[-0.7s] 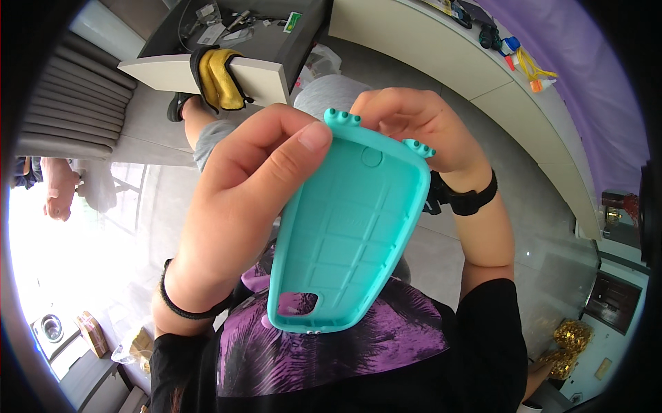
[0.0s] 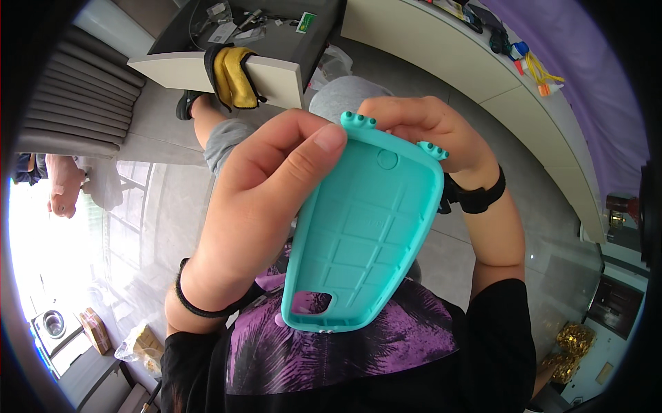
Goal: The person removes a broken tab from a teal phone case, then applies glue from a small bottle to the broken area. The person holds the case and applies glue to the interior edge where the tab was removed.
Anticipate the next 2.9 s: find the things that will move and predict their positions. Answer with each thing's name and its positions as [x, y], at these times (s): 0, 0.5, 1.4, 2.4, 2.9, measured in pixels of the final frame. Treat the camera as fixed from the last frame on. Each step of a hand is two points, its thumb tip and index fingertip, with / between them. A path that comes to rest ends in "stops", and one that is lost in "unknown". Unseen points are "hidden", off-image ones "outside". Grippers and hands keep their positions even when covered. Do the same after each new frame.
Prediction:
teal silicone phone case: [362, 223] [361, 221] [360, 214] [353, 204] [354, 204]
right hand: [396, 147]/[354, 134] [380, 154]/[350, 136] [363, 153]/[345, 129] [381, 140]/[353, 127] [378, 141]/[348, 108]

